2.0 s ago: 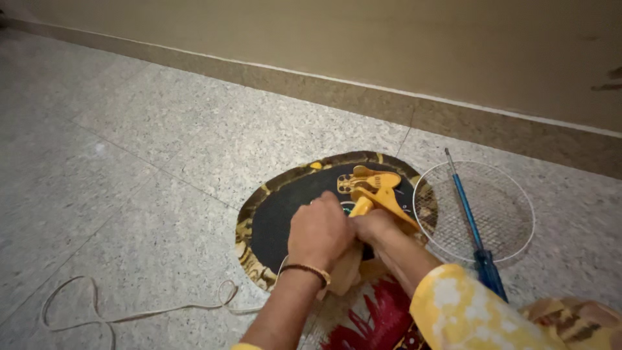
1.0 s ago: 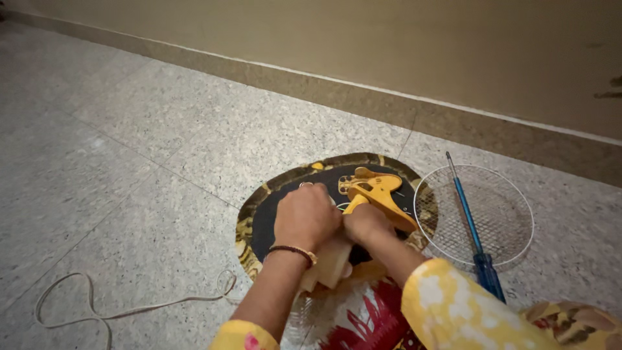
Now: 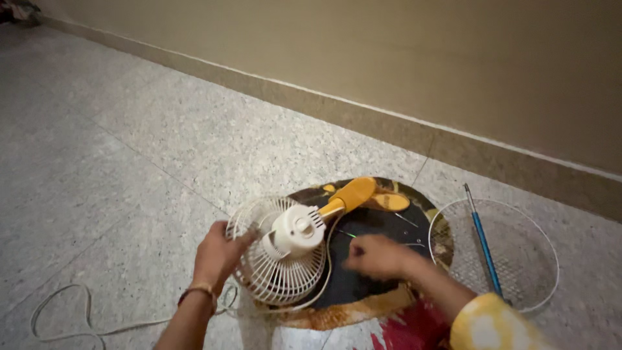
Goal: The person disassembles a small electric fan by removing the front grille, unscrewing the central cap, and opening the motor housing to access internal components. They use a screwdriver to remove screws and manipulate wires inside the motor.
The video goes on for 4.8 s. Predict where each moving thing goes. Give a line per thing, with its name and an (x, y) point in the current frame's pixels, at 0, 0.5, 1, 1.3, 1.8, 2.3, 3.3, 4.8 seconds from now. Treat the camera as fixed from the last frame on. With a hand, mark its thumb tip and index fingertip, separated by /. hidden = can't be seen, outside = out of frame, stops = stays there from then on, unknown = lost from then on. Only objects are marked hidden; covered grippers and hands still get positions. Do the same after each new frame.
small white electric fan with yellow clip arm: (294, 240) (291, 250) (286, 254) (286, 256) (291, 254) (313, 259) (304, 265) (281, 259)
large blue screwdriver: (488, 259) (488, 259) (488, 259) (488, 259) (488, 259) (488, 259) (464, 246) (207, 132)
left hand: (255, 230)/(233, 226) (247, 268)/(246, 270) (243, 274)/(244, 274) (244, 271)/(244, 265) (249, 273)/(243, 264) (265, 274)/(269, 264) (285, 252)/(282, 238) (207, 75)/(216, 54)
right hand: (346, 265)/(356, 263) (367, 265)/(373, 263) (325, 258)/(331, 262) (325, 257)/(324, 269) (325, 254)/(323, 265) (350, 257)/(352, 263) (450, 211)/(440, 195) (256, 201)/(257, 206)

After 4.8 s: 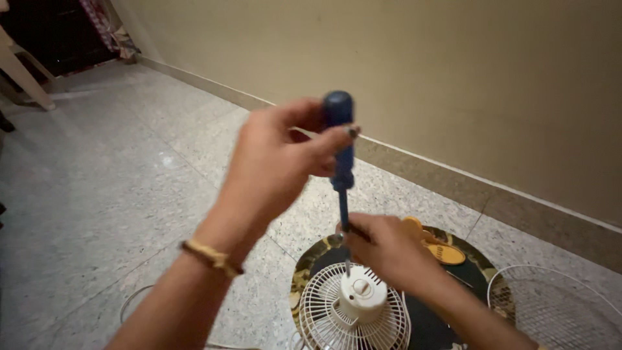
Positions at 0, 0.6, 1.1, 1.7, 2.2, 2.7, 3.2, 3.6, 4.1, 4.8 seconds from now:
large blue screwdriver: (342, 182) (370, 204) (367, 215) (356, 208) (360, 191) (351, 198) (333, 208) (339, 215) (339, 221) (333, 235)
left hand: (346, 136)/(348, 116) (386, 158)/(378, 147) (386, 173)/(369, 161) (361, 193)/(352, 175) (368, 299)/(348, 253) (378, 307)/(352, 268) (373, 306)/(353, 271) (375, 307)/(353, 274) (375, 314)/(355, 275) (374, 315)/(351, 274)
right hand: (339, 237)/(337, 240) (358, 257)/(356, 253) (357, 263)/(358, 255) (329, 101)/(318, 129) (352, 99)/(341, 141) (342, 117)/(343, 149) (303, 135)/(319, 171) (342, 134)/(331, 160) (365, 124)/(351, 143) (371, 130)/(356, 152)

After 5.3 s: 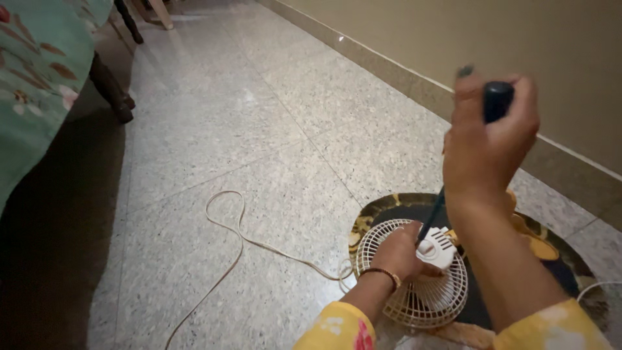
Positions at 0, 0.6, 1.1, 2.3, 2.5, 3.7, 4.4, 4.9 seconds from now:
large blue screwdriver: (460, 167) (462, 161) (458, 161) (471, 183) (472, 171) (470, 165) (465, 169) (482, 163)
right hand: (468, 73)/(477, 102) (462, 85)/(476, 98) (481, 81)/(458, 108) (483, 79)/(482, 127) (529, 58)/(500, 93) (511, 66)/(492, 103) (486, 35)/(476, 108) (523, 15)/(483, 96)

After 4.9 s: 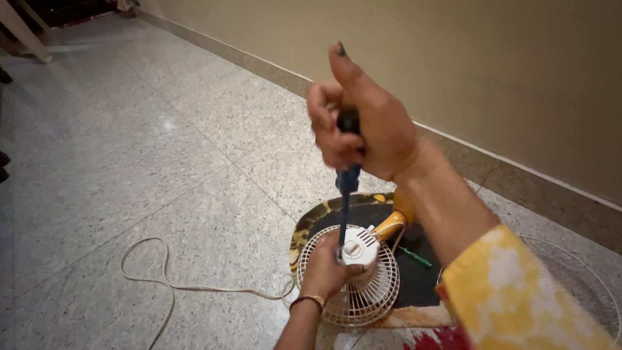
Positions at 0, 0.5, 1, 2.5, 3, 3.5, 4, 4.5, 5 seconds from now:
large blue screwdriver: (347, 181) (340, 173) (347, 174) (342, 176) (347, 166) (348, 164) (352, 164) (333, 166) (344, 172)
right hand: (342, 59)/(336, 123) (333, 74)/(326, 104) (356, 65)/(332, 99) (313, 120)/(324, 138) (352, 85)/(345, 106) (355, 75)/(344, 74) (344, 74)/(344, 81) (316, 89)/(310, 107) (328, 97)/(312, 121)

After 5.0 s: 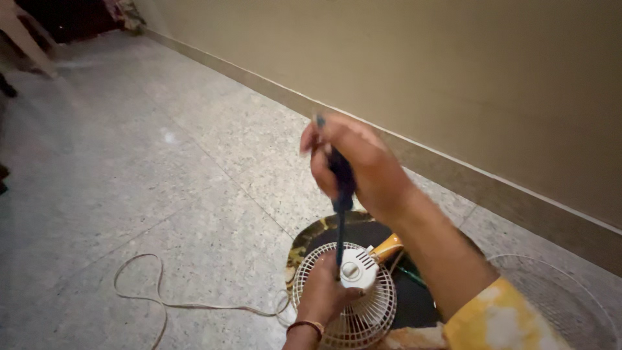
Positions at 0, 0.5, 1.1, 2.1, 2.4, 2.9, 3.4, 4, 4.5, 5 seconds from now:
large blue screwdriver: (342, 198) (335, 204) (340, 200) (350, 194) (336, 216) (345, 193) (347, 207) (337, 191) (334, 188) (330, 193)
left hand: (363, 296)/(345, 256) (362, 296)/(343, 260) (363, 297)/(346, 261) (358, 296)/(342, 254) (361, 296)/(344, 259) (363, 293)/(347, 256) (359, 292)/(341, 256) (333, 183)/(323, 123) (354, 159)/(342, 139) (321, 200)/(313, 193)
right hand: (326, 127)/(311, 148) (302, 154)/(314, 161) (308, 136)/(323, 154) (370, 109)/(356, 126) (296, 180)/(319, 196) (313, 135)/(333, 152) (319, 193)/(337, 192) (312, 158)/(310, 143) (344, 290)/(324, 235) (346, 308)/(342, 265)

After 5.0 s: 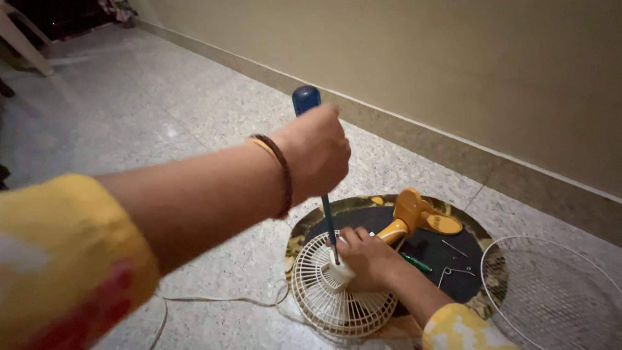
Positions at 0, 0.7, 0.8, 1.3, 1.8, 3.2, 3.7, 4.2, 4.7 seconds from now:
large blue screwdriver: (320, 175) (317, 168) (319, 167) (304, 165) (304, 164) (346, 177) (333, 173) (330, 172) (335, 181)
left hand: (310, 182)/(303, 176) (332, 230)/(314, 226) (335, 230)/(317, 228) (329, 223)/(318, 223) (315, 206)/(310, 195) (348, 98)/(373, 118) (335, 93)/(358, 109) (332, 104)/(362, 105) (378, 119)/(350, 128)
right hand: (347, 292)/(342, 249) (345, 290)/(341, 229) (345, 291)/(339, 227) (337, 292)/(337, 230) (336, 287)/(337, 229) (340, 286)/(346, 230) (345, 292)/(341, 233) stops

